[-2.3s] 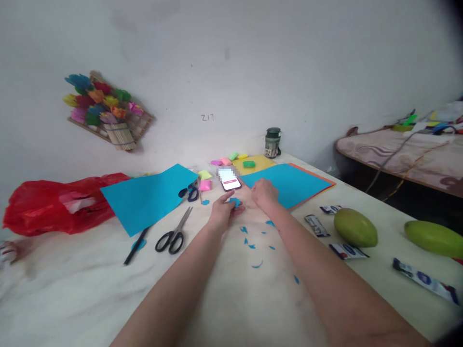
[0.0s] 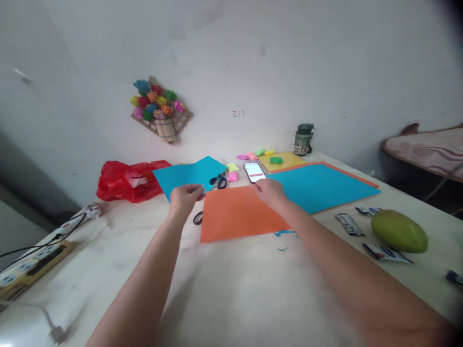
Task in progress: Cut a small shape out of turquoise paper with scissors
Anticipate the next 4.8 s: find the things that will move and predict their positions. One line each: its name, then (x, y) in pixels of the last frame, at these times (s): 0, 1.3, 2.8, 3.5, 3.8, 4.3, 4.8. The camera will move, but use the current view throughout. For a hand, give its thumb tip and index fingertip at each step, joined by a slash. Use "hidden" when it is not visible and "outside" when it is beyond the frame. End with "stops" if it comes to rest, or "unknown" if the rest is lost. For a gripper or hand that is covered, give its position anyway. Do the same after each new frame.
small turquoise paper cutout: (202, 195) (224, 224) (220, 224) (206, 236) stops
orange paper sheet: (242, 212) (236, 227) stops
large black-handled scissors: (199, 217) (197, 215) (180, 216) (182, 201) (186, 202) (200, 201) (222, 195)
left hand: (206, 186)/(203, 188) (201, 223)/(199, 210) (176, 217)/(174, 216) (192, 195)/(191, 204) (196, 194)/(196, 203) (206, 196)/(206, 203) (219, 205)/(212, 197)
right hand: (252, 184)/(256, 189) (230, 216)/(230, 222) (226, 217)/(226, 224) (215, 225)/(214, 230) (217, 225)/(215, 228) (217, 209)/(216, 206) (233, 195)/(223, 195)

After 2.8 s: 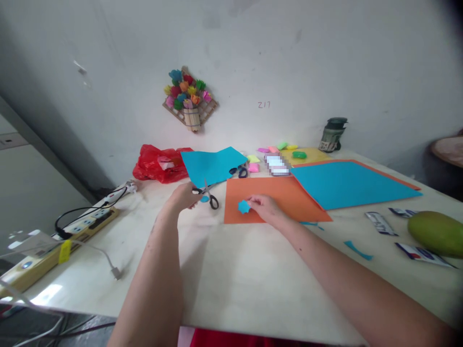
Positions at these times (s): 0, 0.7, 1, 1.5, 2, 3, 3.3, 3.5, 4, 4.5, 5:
small turquoise paper cutout: (244, 206) (230, 216) (230, 216) (230, 216) (230, 216) (230, 215) (231, 215) (230, 215) (233, 212) (240, 202) (238, 198)
orange paper sheet: (273, 198) (273, 198) (273, 198) (273, 198) (273, 198) (273, 198) (273, 198) (273, 198) (273, 198) (270, 208) (270, 207)
large black-handled scissors: (207, 196) (213, 180) (216, 182) (229, 182) (250, 178) (256, 191) (258, 194) stops
left hand: (203, 197)/(200, 196) (220, 177)/(218, 186) (223, 177)/(222, 185) (233, 179)/(231, 186) (243, 189)/(237, 182) (231, 213)/(223, 205) (232, 217)/(224, 210) (231, 218)/(225, 211) (234, 215)/(226, 209) (243, 203)/(234, 203) (240, 200)/(236, 201)
right hand: (249, 201)/(248, 208) (236, 208)/(235, 212) (239, 208)/(236, 211) (241, 192)/(240, 190) (260, 179)/(250, 179) (257, 193)/(255, 189) (260, 196)/(257, 193) (262, 197)/(258, 192) (267, 196)/(264, 193) (264, 199)/(260, 196) (260, 198)/(260, 197)

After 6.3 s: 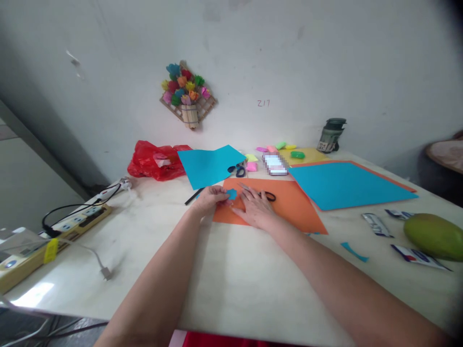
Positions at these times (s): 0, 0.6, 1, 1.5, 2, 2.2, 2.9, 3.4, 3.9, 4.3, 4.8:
small turquoise paper cutout: (231, 195) (231, 207) (225, 211) (223, 215) (223, 215) (223, 215) (223, 215) (223, 214) (223, 215) (223, 215) (223, 212)
left hand: (232, 195)/(229, 195) (233, 204)/(228, 208) (220, 208)/(215, 212) (216, 214)/(212, 216) (218, 216)/(211, 214) (219, 218)/(211, 214) (221, 214)/(214, 218) (224, 212)/(219, 214) (226, 214)/(217, 213) (226, 212)/(217, 213) (229, 207)/(218, 206)
right hand: (234, 207)/(240, 194) (238, 200)/(236, 196) (226, 204)/(230, 210) (227, 206)/(227, 208) (223, 207)/(224, 208) (227, 204)/(225, 204) (222, 219)/(218, 209) (221, 221)/(218, 208) (223, 221)/(221, 205) (227, 218)/(222, 206) (233, 201)/(228, 195)

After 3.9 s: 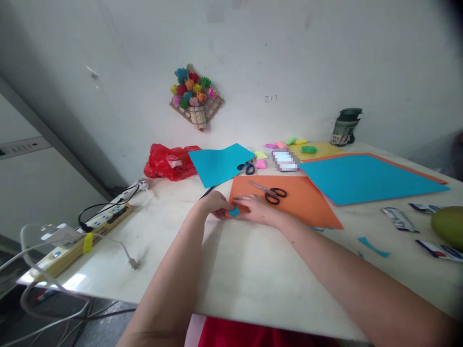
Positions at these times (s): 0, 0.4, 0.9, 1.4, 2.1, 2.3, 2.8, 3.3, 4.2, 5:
left hand: (237, 210)/(228, 210) (237, 208)/(228, 209) (240, 204)/(229, 203) (239, 207)/(229, 207) (236, 207)/(231, 211) (237, 209)/(231, 212) (231, 205)/(226, 208) (234, 212)/(236, 193) (234, 208)/(229, 192) (234, 211)/(233, 190)
right hand: (235, 218)/(231, 203) (238, 214)/(232, 203) (243, 198)/(238, 193) (236, 213)/(232, 203) (236, 213)/(233, 205) stops

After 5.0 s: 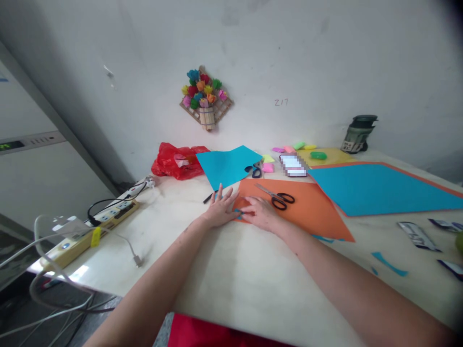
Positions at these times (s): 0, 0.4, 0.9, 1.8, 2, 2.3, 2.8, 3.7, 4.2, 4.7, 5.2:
black pen: (208, 199) (208, 199) (208, 199) (210, 196) (208, 196) (206, 185) (242, 173) (251, 208) (253, 205) (270, 191) (265, 192)
left hand: (240, 214)/(239, 193) (242, 214)/(235, 195) (241, 213)/(223, 192) (239, 213)/(223, 200) (239, 213)/(222, 202) (238, 213)/(223, 205) (240, 214)/(227, 195) (242, 213)/(229, 195) (241, 213)/(229, 210) (241, 214)/(229, 217) (238, 210)/(226, 210)
right hand: (243, 215)/(239, 210) (245, 213)/(238, 210) (251, 191)/(248, 193) (216, 191)/(209, 189) (215, 193)/(210, 194) (211, 186)/(207, 186) (231, 169)/(230, 173) (240, 207)/(236, 205) (245, 199)/(240, 195) (267, 184)/(265, 182) (260, 191)/(261, 185)

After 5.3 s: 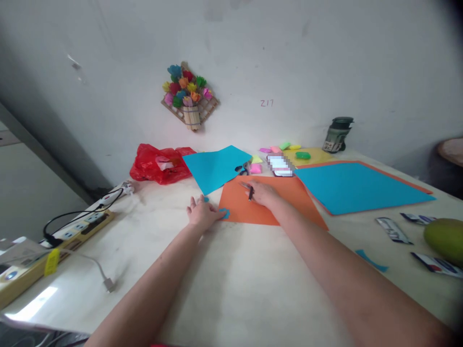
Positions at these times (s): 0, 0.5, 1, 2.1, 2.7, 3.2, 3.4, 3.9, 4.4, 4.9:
small turquoise paper cutout: (225, 214) (220, 204) hidden (229, 215) (233, 211) (232, 214) stops
orange paper sheet: (270, 202) (259, 192) (263, 196) (273, 200) stops
black pen: (251, 192) (242, 185) (242, 187) (284, 176) (281, 173) (278, 160) (257, 177) (252, 194) (245, 196) (244, 194)
left hand: (225, 213)/(214, 214) (223, 203)/(212, 206) unknown
right hand: (246, 191)/(248, 185) (241, 184)/(242, 179) (243, 186)/(244, 183) (290, 171)/(287, 168) (287, 168)/(284, 165) (272, 156)/(273, 161) (246, 175)/(243, 179) (232, 196)/(232, 197) (229, 201)/(228, 203) (228, 202)/(227, 205)

